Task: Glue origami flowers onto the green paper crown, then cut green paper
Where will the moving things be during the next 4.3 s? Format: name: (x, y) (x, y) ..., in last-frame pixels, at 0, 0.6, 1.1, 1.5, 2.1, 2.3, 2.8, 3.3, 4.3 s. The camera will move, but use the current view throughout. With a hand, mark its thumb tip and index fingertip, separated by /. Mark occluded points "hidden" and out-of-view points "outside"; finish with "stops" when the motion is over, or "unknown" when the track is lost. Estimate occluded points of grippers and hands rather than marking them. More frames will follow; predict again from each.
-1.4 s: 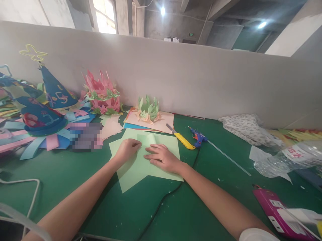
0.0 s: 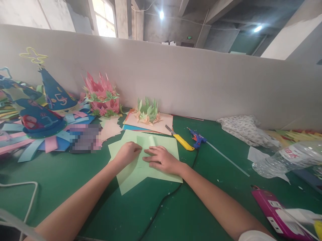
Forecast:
yellow utility knife: (181, 141) (181, 141) (181, 141) (181, 141) (181, 141) (179, 138) (170, 146) stops
small folded green paper: (146, 150) (146, 151) (148, 151) (147, 151) (147, 147) (146, 148) (140, 142) (137, 136) (143, 139)
left hand: (140, 150)/(142, 152) (140, 149)/(142, 152) (140, 150)/(142, 153) (140, 150)/(142, 153) (140, 149)/(141, 151) (140, 147)/(137, 154) (134, 137)/(134, 139) (127, 132)/(128, 132) (134, 138)/(136, 139)
right hand: (150, 164)/(143, 159) (154, 155)/(148, 151) (156, 142)/(153, 138) (156, 149)/(157, 148) (170, 146)/(170, 143) (180, 142)/(177, 136) (179, 152)/(169, 143) (182, 153)/(172, 145) (178, 150)/(168, 143)

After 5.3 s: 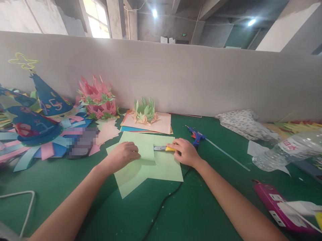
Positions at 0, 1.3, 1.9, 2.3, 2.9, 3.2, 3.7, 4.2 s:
yellow utility knife: (169, 149) (167, 152) (177, 153) stops
small folded green paper: (145, 149) (148, 153) (147, 155) stops
left hand: (140, 155)/(138, 161) (145, 152)/(148, 149) (142, 154)/(148, 148) (144, 153)/(147, 147) (146, 159)/(146, 147) (145, 160)/(146, 147) (146, 164)/(146, 147) (147, 170)/(145, 148)
right hand: (178, 150)/(166, 145) (169, 152)/(163, 150) (156, 168)/(149, 164) (157, 168)/(148, 165) (157, 169)/(148, 166) (156, 169)/(148, 166) (157, 167)/(150, 168) (157, 167)/(149, 168)

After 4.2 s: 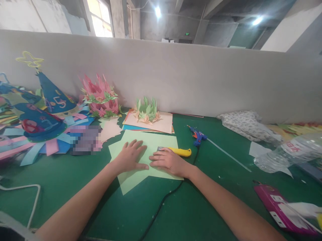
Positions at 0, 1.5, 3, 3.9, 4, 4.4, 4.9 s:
yellow utility knife: (178, 152) (178, 152) (168, 151) stops
left hand: (148, 168)/(147, 147) (148, 154)/(151, 149) (148, 156)/(154, 148) (149, 156)/(151, 147) (149, 155)/(151, 149) (148, 156)/(147, 145) (149, 156)/(144, 143)
right hand: (158, 165)/(151, 166) (158, 165)/(150, 167) (168, 152)/(164, 147) (171, 152)/(165, 148) (171, 151)/(165, 148) (167, 152)/(161, 148) (167, 149)/(161, 146)

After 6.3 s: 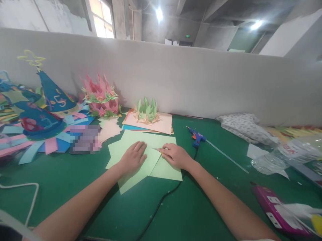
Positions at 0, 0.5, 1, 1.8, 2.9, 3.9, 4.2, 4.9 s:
yellow utility knife: (163, 153) (162, 151) (158, 148) (170, 135) (178, 139) stops
small folded green paper: (149, 159) (149, 158) (148, 158) (144, 154) (137, 150) hidden hidden hidden
light green paper sheet: (129, 181) (129, 181) (129, 181) (129, 181) (131, 166) (146, 139) (145, 142) (147, 144)
left hand: (147, 155)/(147, 145) (147, 155)/(142, 143) (146, 155)/(144, 149) (138, 143)/(138, 138) (130, 144)/(123, 141) (131, 134)/(132, 135) (135, 138)/(130, 135) (144, 143)/(133, 128)
right hand: (163, 155)/(158, 150) (164, 153)/(159, 149) (157, 150)/(153, 146) (171, 138)/(169, 133) (150, 161)/(142, 149) (159, 141)/(157, 138) (171, 131)/(160, 131) (160, 141)/(157, 132)

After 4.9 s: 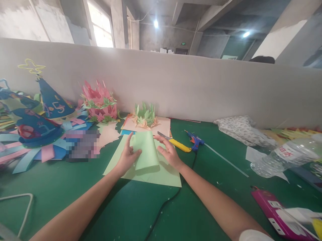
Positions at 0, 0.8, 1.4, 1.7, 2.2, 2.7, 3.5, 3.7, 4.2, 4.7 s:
light green paper sheet: (145, 151) (150, 154) (151, 154) (151, 154) (144, 157) (142, 159) stops
left hand: (142, 149)/(132, 133) (142, 150)/(139, 146) (144, 152)/(140, 153) (144, 153)/(142, 154) (138, 156)/(139, 156) (137, 158)/(138, 160) (135, 159)/(137, 160) (136, 159)/(137, 160) stops
right hand: (158, 146)/(156, 137) (152, 150)/(155, 139) (152, 151)/(156, 139) (152, 151)/(156, 139) (149, 159)/(144, 157) (147, 164)/(142, 165) (147, 165)/(142, 166) (148, 158)/(144, 158) stops

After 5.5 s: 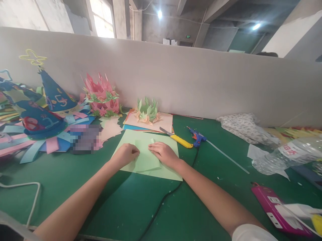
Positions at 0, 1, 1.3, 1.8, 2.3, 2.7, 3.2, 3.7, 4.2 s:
yellow utility knife: (178, 139) (178, 139) (178, 139) (178, 139) (178, 139) (175, 138) (172, 138) (169, 145) (168, 145)
light green paper sheet: (146, 155) (145, 150) (145, 150) (145, 150) (145, 150) (142, 146) (140, 140) (141, 139) (143, 141)
left hand: (138, 153)/(140, 156) (136, 149)/(137, 154) (135, 149)/(136, 154) (134, 150)/(133, 155) (136, 150)/(136, 156) (131, 145)/(135, 147) (132, 142)/(134, 145) (133, 142)/(132, 142) (135, 146)/(132, 148)
right hand: (152, 151)/(147, 150) (155, 157)/(151, 146) (156, 164)/(151, 146) (157, 144)/(154, 150) (155, 138)/(151, 136) (180, 142)/(174, 135) (178, 142)/(172, 133) (175, 146)/(166, 140) (174, 148)/(165, 142)

